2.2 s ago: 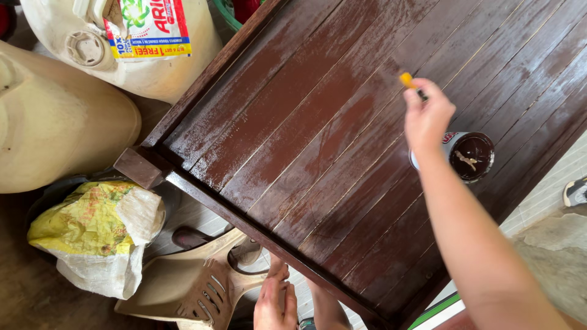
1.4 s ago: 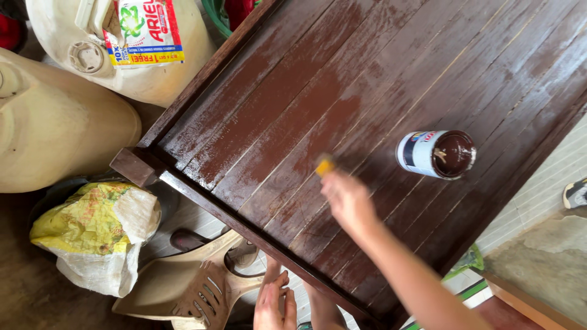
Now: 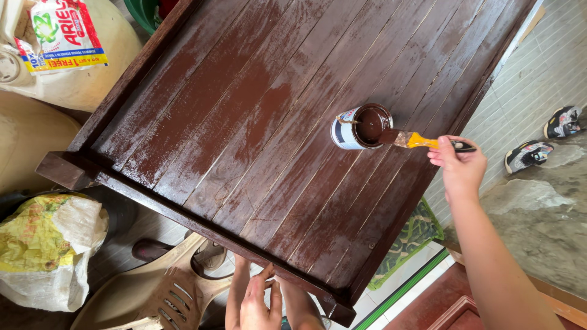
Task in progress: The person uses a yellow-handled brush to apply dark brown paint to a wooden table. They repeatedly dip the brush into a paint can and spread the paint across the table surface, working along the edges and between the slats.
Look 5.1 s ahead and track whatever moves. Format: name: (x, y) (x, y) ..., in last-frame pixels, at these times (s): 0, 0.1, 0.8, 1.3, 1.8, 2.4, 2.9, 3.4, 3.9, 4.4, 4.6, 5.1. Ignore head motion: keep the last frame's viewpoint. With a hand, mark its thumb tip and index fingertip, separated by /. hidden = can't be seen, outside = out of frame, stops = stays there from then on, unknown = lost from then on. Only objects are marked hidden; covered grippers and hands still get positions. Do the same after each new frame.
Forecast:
yellow-handled paintbrush: (419, 141) (423, 144) (407, 147) (297, 186) (264, 176) (218, 217) (249, 150) (253, 146) (211, 210) (224, 188) (217, 210) (215, 216)
left hand: (276, 285)/(270, 267) (275, 286)/(271, 267) (273, 288)/(268, 270) (262, 287)/(255, 272) (242, 292)/(237, 280) (238, 292)/(234, 278) (235, 293)/(231, 282) (234, 296)/(230, 284) stops
right hand: (443, 139)/(446, 139) (449, 142)/(448, 143) (430, 152)/(430, 145) (326, 186)/(321, 182) (273, 178)/(271, 172) (224, 231)/(223, 223) (255, 166)/(252, 161) (262, 142)/(262, 138) (226, 204)/(223, 201) (231, 205)/(223, 199) (228, 215)/(224, 206) (224, 220)/(220, 212)

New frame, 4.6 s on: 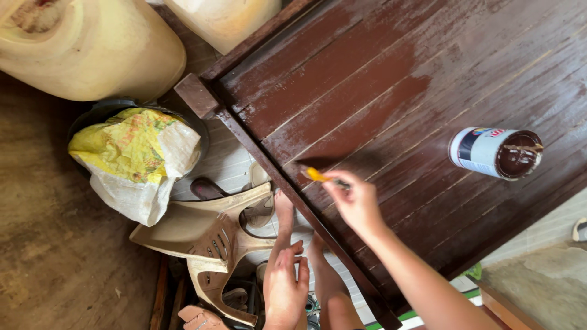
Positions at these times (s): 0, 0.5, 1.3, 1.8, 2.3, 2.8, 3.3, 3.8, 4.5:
yellow-handled paintbrush: (316, 175) (318, 181) (302, 161) (336, 149) (325, 168) (335, 177) (333, 177) (397, 139) (347, 123)
left hand: (302, 259)/(300, 245) (301, 261)/(298, 247) (299, 262)/(297, 246) (299, 260)/(295, 245) (299, 261)/(297, 248) (299, 259)/(297, 245) (301, 252)/(299, 239) (295, 238)/(292, 225) (272, 178)/(259, 156)
right hand: (326, 184)/(324, 173) (326, 187)/(324, 178) (315, 167)/(313, 158) (337, 163)/(337, 155) (341, 169)/(339, 161) (342, 184)/(342, 175) (347, 186)/(347, 178) (389, 150)/(392, 145) (347, 136)/(346, 136)

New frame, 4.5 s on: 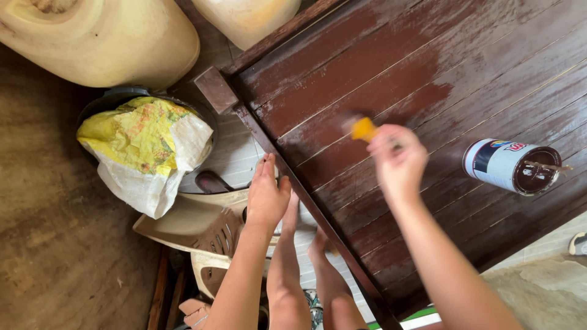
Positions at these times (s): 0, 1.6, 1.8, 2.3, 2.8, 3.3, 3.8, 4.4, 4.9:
yellow-handled paintbrush: (365, 130) (395, 102) (471, 86) (463, 123) (434, 209) (545, 185) (549, 184) (569, 197) (514, 215)
left hand: (283, 180)/(270, 157) (292, 204)/(281, 181) (295, 206)/(284, 183) (317, 215)/(309, 190) (351, 230)/(346, 204) (402, 246)/(397, 217) (406, 256)/(400, 227) (408, 264)/(401, 236) (390, 262)/(382, 235)
right hand: (364, 143)/(363, 143) (413, 105)/(412, 100) (458, 101)/(460, 96) (464, 135)/(468, 129) (452, 225)/(453, 213) (563, 188)/(567, 187) (570, 186)/(574, 185) outside (547, 239)/(533, 230)

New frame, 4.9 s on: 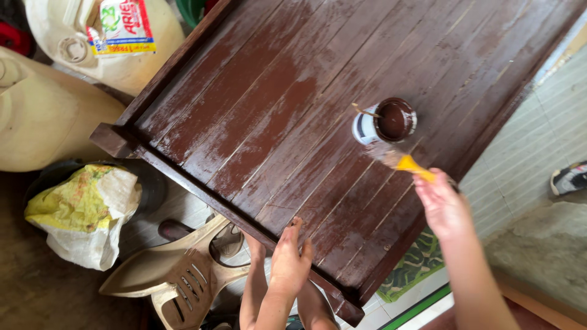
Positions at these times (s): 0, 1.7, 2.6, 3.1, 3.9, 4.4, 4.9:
yellow-handled paintbrush: (410, 165) (290, 151) (315, 149) (290, 187) (367, 171) (412, 138) (440, 147)
left hand: (307, 241)/(297, 220) (274, 257)/(267, 239) (272, 258)/(266, 239) (272, 258)/(265, 238) (274, 260)/(267, 241) (292, 253)/(284, 232) (288, 253)/(280, 233)
right hand: (439, 175)/(431, 172) (298, 166)/(295, 161) (329, 146)/(327, 142) (302, 192)/(298, 186) (390, 184)/(392, 181) (428, 132)/(434, 133) (461, 146)/(465, 147)

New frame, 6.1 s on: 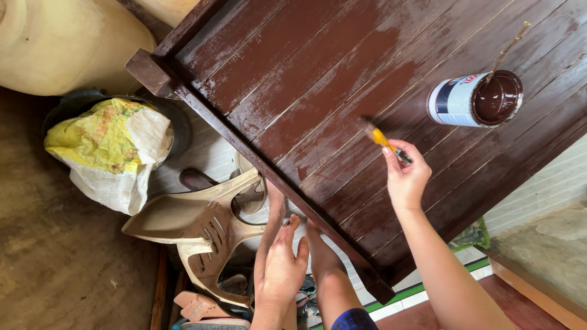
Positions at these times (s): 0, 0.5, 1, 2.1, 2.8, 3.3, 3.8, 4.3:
yellow-handled paintbrush: (381, 138) (343, 156) (306, 175) (306, 166) (313, 165) (412, 110) (402, 106) (316, 157)
left hand: (302, 240)/(292, 218) (299, 240)/(289, 218) (296, 239)/(288, 217) (296, 229)/(289, 211) (296, 226)/(290, 206) (298, 230)/(290, 210) stops
right hand: (379, 152)/(382, 144) (352, 162)/(353, 155) (316, 175)/(315, 170) (307, 185)/(308, 174) (320, 180)/(320, 174) (406, 130)/(408, 125) (407, 114)/(405, 109) (337, 155)/(334, 153)

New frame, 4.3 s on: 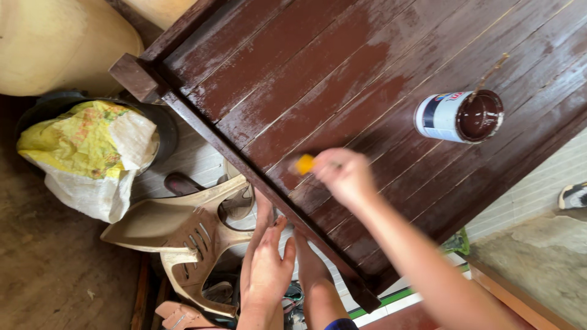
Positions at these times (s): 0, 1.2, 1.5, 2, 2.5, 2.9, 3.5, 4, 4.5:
yellow-handled paintbrush: (306, 164) (290, 180) (296, 173) (289, 192) (415, 151) (520, 117) (507, 126) (519, 128) (511, 140)
left hand: (290, 240)/(281, 219) (293, 244)/(285, 223) (295, 249)/(287, 231) (308, 254)/(299, 234) (355, 249)/(340, 223) (350, 238)/(339, 211) (354, 215)/(345, 190) (381, 208)/(373, 177) (335, 206)/(324, 178)
right hand: (327, 162)/(325, 160) (300, 188)/(299, 180) (305, 180)/(302, 169) (304, 197)/(303, 188) unknown

